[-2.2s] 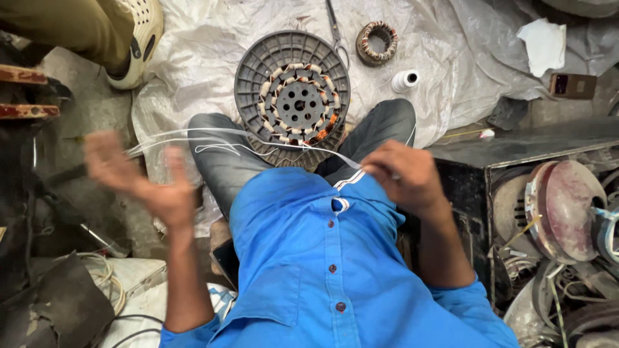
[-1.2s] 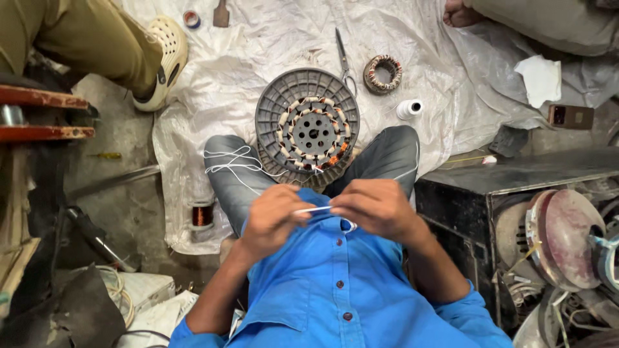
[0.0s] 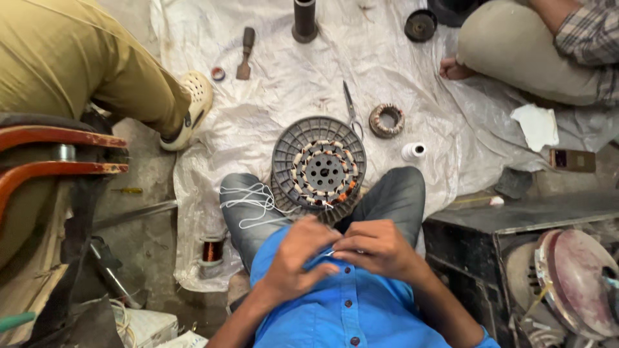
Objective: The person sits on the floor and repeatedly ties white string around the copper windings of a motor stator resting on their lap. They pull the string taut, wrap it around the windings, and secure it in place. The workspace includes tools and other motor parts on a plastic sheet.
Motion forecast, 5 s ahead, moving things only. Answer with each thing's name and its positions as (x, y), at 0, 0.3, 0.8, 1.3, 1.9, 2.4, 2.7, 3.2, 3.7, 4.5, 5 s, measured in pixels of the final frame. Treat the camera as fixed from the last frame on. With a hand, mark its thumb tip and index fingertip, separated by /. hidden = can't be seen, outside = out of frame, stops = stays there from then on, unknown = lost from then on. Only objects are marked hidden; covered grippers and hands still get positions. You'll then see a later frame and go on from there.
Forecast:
white string: (259, 205) (262, 209) (264, 210) (260, 201) (259, 201) (255, 199) (255, 199) (249, 195) (250, 196) stops
left hand: (332, 260)/(326, 229) (332, 249)/(332, 244) (342, 263)/(340, 256) (325, 249)/(323, 230) (330, 228)/(328, 224) (331, 201)/(327, 192) (327, 196)/(323, 190) (315, 206)/(313, 196) (325, 210)/(315, 199) (326, 205)/(323, 201) (332, 228)/(330, 219)
right hand: (344, 254)/(344, 245) (361, 244)/(358, 234) (410, 236)/(406, 230) (342, 243)/(338, 238) (343, 235)/(345, 225) (357, 219)/(362, 216) (351, 205)/(356, 202) (338, 192)/(341, 190) (333, 190)/(336, 188) (330, 190)/(330, 178) (327, 252)/(326, 235)

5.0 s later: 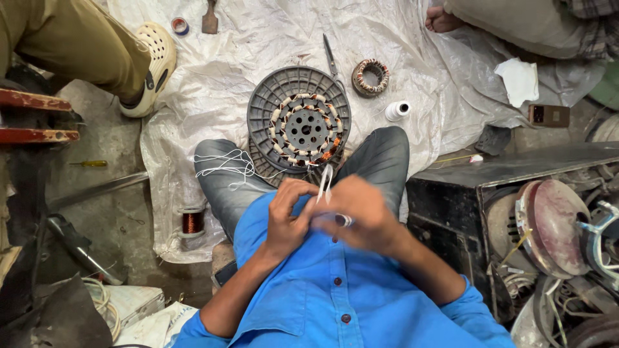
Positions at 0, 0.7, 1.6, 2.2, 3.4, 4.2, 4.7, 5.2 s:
white string: (232, 167) (256, 170) (293, 164) (265, 171) (318, 161) (306, 166) (331, 166) (322, 164)
left hand: (319, 199)/(317, 189) (328, 236)/(335, 231) (266, 208)/(279, 204) (298, 196)/(303, 196) (289, 189)/(295, 189) (296, 189)/(300, 189) (285, 188)/(291, 188) (278, 187)/(283, 185)
right hand: (315, 224)/(313, 206) (334, 236)/(326, 223) (444, 148)/(434, 146) (322, 183)/(325, 177) (402, 147)/(420, 123) (370, 149)/(390, 122) (420, 128)/(426, 122) (342, 174)/(340, 168)

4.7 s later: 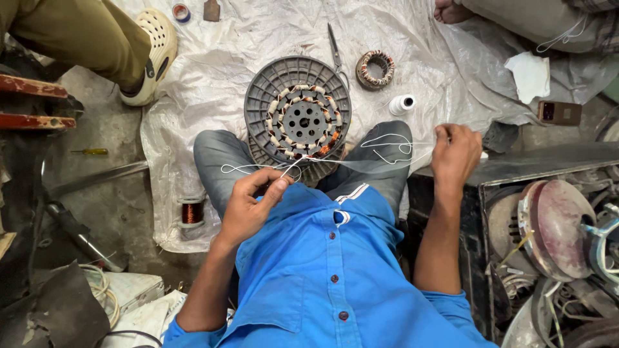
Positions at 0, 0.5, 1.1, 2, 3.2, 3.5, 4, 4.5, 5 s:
white string: (334, 160) (324, 158) (349, 149) (375, 147) (378, 157) (379, 165) (390, 160) (383, 154) (376, 148)
left hand: (285, 182)/(292, 182) (278, 180)/(284, 178) (287, 181)/(293, 180) (283, 182)/(289, 183) (280, 189)/(288, 184) (292, 174)/(296, 167) (306, 172)/(313, 161) (291, 144)/(295, 132) (299, 162)/(299, 153)
right hand: (427, 125)/(433, 118) (345, 169)/(343, 162) (363, 153)/(370, 127) (327, 172)/(328, 154) (306, 196)/(298, 186) (313, 238)/(305, 220) (309, 180)/(310, 168) (316, 170)/(317, 165) (315, 176)/(316, 171)

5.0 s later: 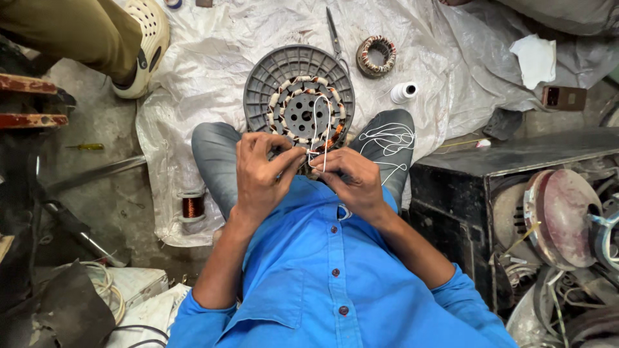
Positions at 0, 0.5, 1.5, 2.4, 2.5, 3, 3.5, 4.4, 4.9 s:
white string: (379, 143) (374, 142) (349, 162) (337, 167) (333, 171) (374, 155) (373, 186) (370, 180) (369, 178)
right hand: (317, 173)/(318, 168) (312, 167)/(318, 161) (315, 152)/(314, 148) (320, 140)/(325, 132) (328, 144)/(337, 140) (317, 224)/(316, 217) (310, 169)/(313, 157) (301, 207)/(301, 197) (300, 209)/(301, 204)

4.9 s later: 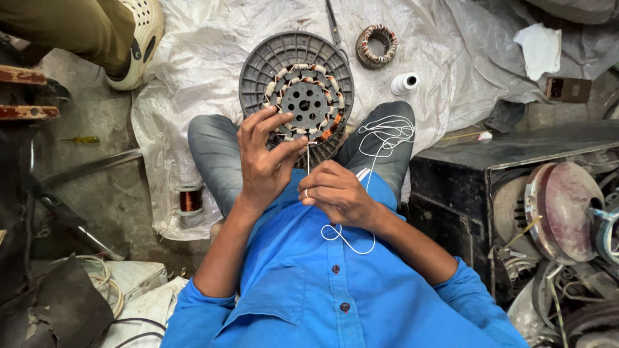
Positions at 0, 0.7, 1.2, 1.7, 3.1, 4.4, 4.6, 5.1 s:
white string: (371, 172) (373, 190) (378, 184) (373, 183) (367, 183) (358, 186) (355, 183) (360, 178)
left hand: (306, 150)/(304, 143) (328, 203)/(335, 193) (327, 204)/(334, 193) (326, 201)/(331, 189) (322, 174)/(323, 166) (336, 182)/(336, 165) (341, 184)/(345, 172) (329, 178)/(329, 172)
right hand: (301, 203)/(303, 199) (362, 181)/(360, 173) (385, 145)/(387, 141) (412, 130)/(414, 119) (377, 170)/(377, 162) (361, 183)/(358, 177) (355, 188)/(353, 181) (402, 154)/(401, 152)

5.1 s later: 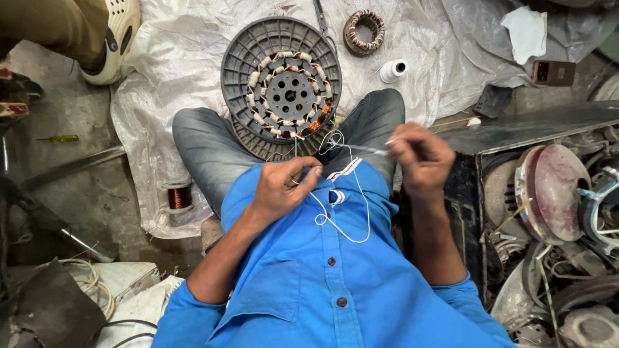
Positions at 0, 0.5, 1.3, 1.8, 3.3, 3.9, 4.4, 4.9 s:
white string: (350, 169) (349, 164) (348, 186) (347, 187) (349, 184) (307, 182) (301, 185) (319, 162)
left hand: (319, 170)/(319, 164) (314, 167)/(313, 162) (302, 162)/(299, 160) (299, 154)/(291, 148) (306, 161)/(306, 154) (306, 179)/(307, 169) (294, 186)/(303, 166) (274, 195)/(298, 166)
right hand: (393, 143)/(392, 141) (383, 141)/(392, 122) (327, 136)/(328, 132) (313, 119)/(317, 116) (318, 130)/(320, 110) (307, 227)/(308, 208) (320, 161)/(316, 159) (433, 91)/(459, 76)

